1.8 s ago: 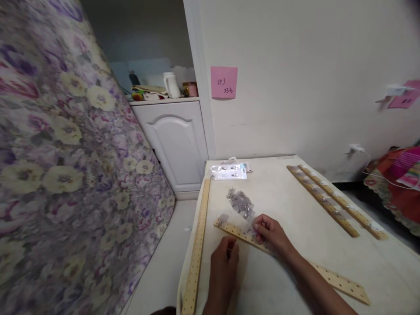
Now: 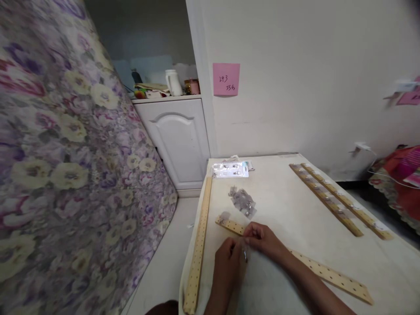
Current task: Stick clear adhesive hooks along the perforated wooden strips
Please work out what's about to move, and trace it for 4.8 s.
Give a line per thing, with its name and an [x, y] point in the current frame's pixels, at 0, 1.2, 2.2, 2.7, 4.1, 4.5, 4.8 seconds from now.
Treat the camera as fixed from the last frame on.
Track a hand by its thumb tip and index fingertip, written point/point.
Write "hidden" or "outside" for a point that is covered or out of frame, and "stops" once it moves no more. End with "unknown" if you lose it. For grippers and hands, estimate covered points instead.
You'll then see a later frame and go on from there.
clear adhesive hook: [244, 249] [239, 224] stops
left hand: [239, 243]/[239, 254] [235, 251]/[235, 233] [233, 252]/[234, 233] [233, 252]/[234, 233] [232, 252]/[233, 233] [236, 252]/[234, 235] [236, 252]/[236, 239]
right hand: [246, 240]/[247, 238] [245, 219]/[245, 220] [244, 220]/[244, 220] [243, 221]/[244, 220] [241, 223]/[244, 220] [254, 219]/[253, 220] [255, 210]/[253, 210]

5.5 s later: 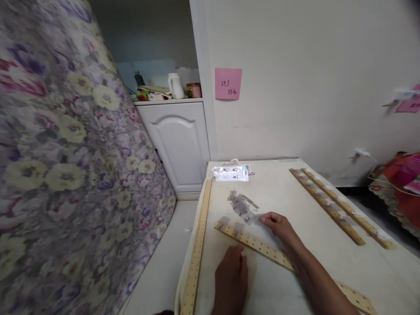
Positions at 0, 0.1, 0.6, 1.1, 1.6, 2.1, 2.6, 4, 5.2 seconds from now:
clear adhesive hook: [255, 219] [254, 224] [250, 248] [250, 247] [253, 239] stops
left hand: [242, 257]/[246, 249] [245, 257]/[248, 246] [249, 257]/[248, 247] [250, 256]/[246, 245] [251, 264]/[250, 250] [251, 266]/[250, 248] stops
right hand: [263, 219]/[263, 222] [262, 225]/[262, 229] [253, 240]/[254, 243] [257, 243]/[258, 242] [259, 232]/[257, 234] [260, 230]/[256, 233] [259, 229]/[255, 232] [260, 230]/[256, 233] [254, 239]/[254, 231]

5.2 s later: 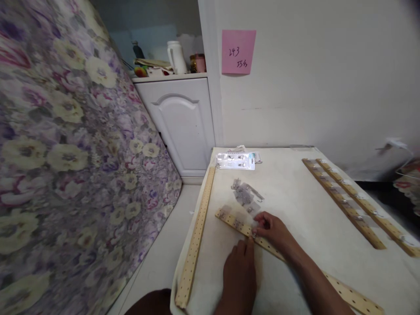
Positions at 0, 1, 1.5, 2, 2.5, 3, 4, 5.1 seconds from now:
perforated wooden strip: [291, 257] [289, 257] [287, 260] [283, 255] [267, 249] stops
clear adhesive hook: [239, 220] [239, 220] [236, 220] [238, 213] [230, 208] stops
clear adhesive hook: [254, 230] [256, 232] [253, 232] [254, 225] [244, 219] stops
left hand: [246, 258]/[251, 238] [240, 253]/[243, 242] [238, 252]/[241, 249] [238, 253]/[242, 252] stops
right hand: [254, 231]/[255, 223] [290, 262]/[289, 250] [289, 265]/[290, 261] [286, 260]/[289, 258] [269, 252]/[272, 250] [269, 220]/[269, 222] [257, 213]/[256, 205] [266, 211]/[263, 208]

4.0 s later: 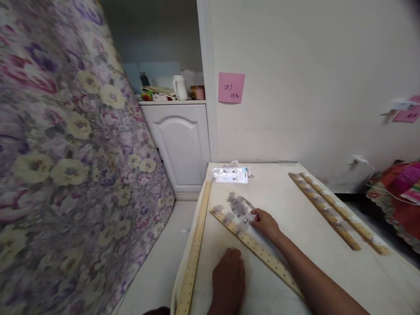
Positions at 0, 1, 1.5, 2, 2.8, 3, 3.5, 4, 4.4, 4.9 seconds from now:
clear adhesive hook: [249, 218] [252, 219] [257, 219] [256, 236] [255, 239] stops
left hand: [238, 262]/[242, 260] [239, 262]/[242, 262] [240, 262]/[244, 261] [247, 262]/[250, 251] [247, 267]/[250, 248] stops
right hand: [253, 223]/[252, 216] [261, 221]/[258, 218] [265, 219]/[264, 221] [262, 234]/[262, 233] [261, 236]/[262, 236] [260, 236]/[262, 236] [260, 237]/[262, 237] [260, 238]/[262, 238] [260, 237]/[262, 238] [259, 237]/[259, 235]

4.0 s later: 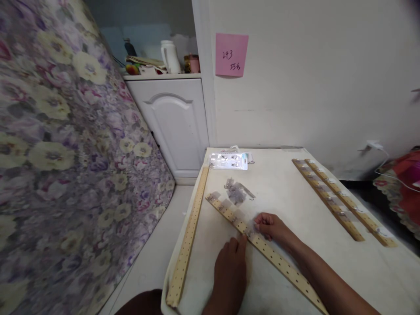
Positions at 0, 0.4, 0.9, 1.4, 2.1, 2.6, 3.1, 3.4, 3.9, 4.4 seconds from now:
clear adhesive hook: [249, 192] [249, 192] [249, 192] [249, 192] [249, 192] [249, 195] [255, 193] [265, 203] [268, 236] [267, 245]
left hand: [238, 256]/[244, 236] [238, 257]/[244, 236] [238, 256]/[245, 236] [238, 255]/[245, 237] [237, 254]/[244, 235] [238, 255]/[242, 234] [238, 254]/[242, 236] [239, 253]/[242, 238] [249, 262]/[256, 254] [256, 260]/[261, 260]
right hand: [255, 227]/[257, 227] [255, 227]/[257, 227] [254, 226]/[254, 224] [251, 229]/[255, 227] [251, 227]/[253, 227] [258, 207]/[258, 206] [263, 198]/[264, 200] [273, 206]/[275, 208] [274, 234]/[279, 241] [273, 242]/[274, 247]

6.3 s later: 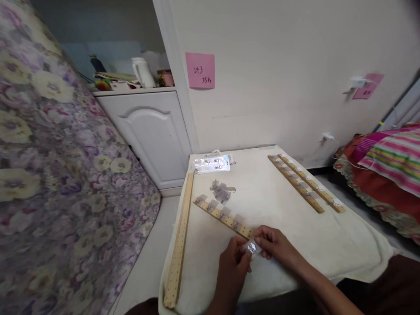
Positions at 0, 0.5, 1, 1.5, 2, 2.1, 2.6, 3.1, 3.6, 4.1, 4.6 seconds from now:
clear adhesive hook: [251, 247] [253, 229] stops
left hand: [250, 253]/[248, 247] [244, 255]/[248, 246] [243, 257]/[247, 238] [242, 256]/[248, 239] [243, 257]/[248, 239] [242, 257]/[248, 239] [241, 258]/[248, 239] stops
right hand: [253, 238]/[257, 242] [254, 224]/[253, 228] [254, 224]/[251, 226] [255, 225]/[252, 227] [256, 226]/[252, 227] [256, 226]/[252, 227] [255, 225]/[253, 228] [255, 226]/[253, 228] [252, 232]/[253, 228] [251, 233]/[251, 226] [255, 224]/[253, 221]

